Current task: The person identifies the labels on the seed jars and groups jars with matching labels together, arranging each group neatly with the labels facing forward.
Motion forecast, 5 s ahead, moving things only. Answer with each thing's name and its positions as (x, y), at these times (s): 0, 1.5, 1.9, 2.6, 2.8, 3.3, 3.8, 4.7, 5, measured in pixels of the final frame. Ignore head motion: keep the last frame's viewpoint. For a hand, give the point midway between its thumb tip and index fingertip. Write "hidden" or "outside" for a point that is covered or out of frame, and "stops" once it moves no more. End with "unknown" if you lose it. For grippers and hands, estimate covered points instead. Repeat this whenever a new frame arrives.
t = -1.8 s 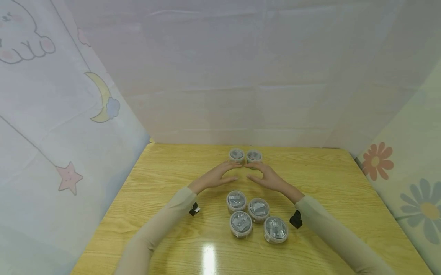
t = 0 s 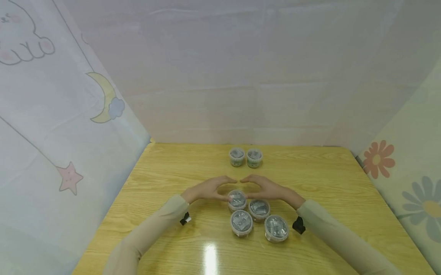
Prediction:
seed jar with red label: (237, 200) (237, 197) (237, 195) (239, 189) (239, 188) (241, 185) (242, 181) (243, 175) (244, 173)
left hand: (239, 192) (238, 197) (239, 194) (241, 187) (242, 186) (243, 183) (244, 180) (245, 173) (246, 172)
right hand: (248, 190) (246, 197) (246, 194) (246, 188) (246, 187) (248, 184) (250, 180) (252, 174) (252, 173)

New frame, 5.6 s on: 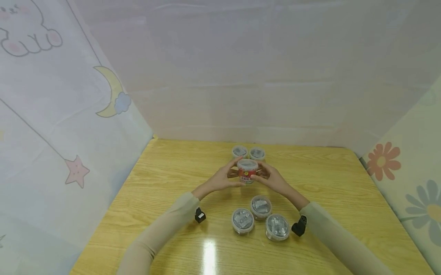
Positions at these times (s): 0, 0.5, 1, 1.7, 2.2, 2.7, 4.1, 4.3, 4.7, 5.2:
seed jar with red label: (247, 170) (247, 170) (246, 169) (246, 169) (245, 168) (243, 167) (239, 166) stops
left hand: (248, 171) (247, 170) (246, 168) (247, 168) (246, 166) (242, 160) (241, 163) stops

